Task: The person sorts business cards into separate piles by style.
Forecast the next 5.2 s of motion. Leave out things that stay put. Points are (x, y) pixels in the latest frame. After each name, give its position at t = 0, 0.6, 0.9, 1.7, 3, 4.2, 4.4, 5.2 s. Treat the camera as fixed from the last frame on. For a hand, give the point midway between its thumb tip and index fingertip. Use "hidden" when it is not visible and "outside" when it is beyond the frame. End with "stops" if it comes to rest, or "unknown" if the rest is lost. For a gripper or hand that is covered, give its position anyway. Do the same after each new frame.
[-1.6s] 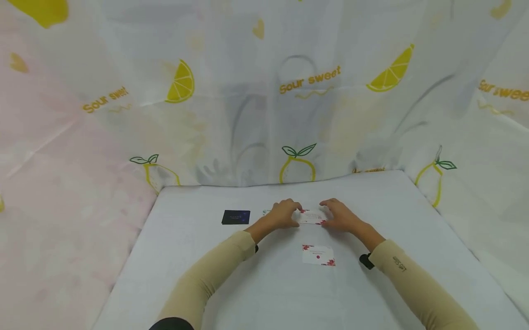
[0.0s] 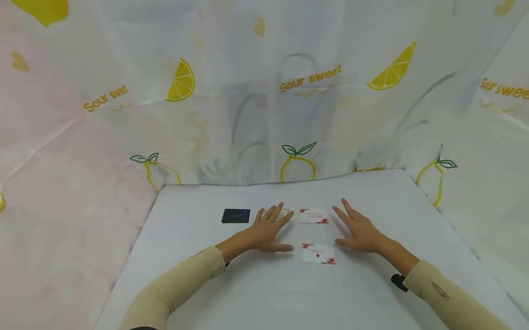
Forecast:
white business card with red floral corners and red dot: (318, 254) (318, 254) (318, 254) (315, 252) (314, 212) stops
left hand: (289, 231) (304, 244) (303, 246) (305, 248) (304, 215) (303, 217) stops
right hand: (331, 225) (332, 232) (321, 249) (315, 248) (315, 215) stops

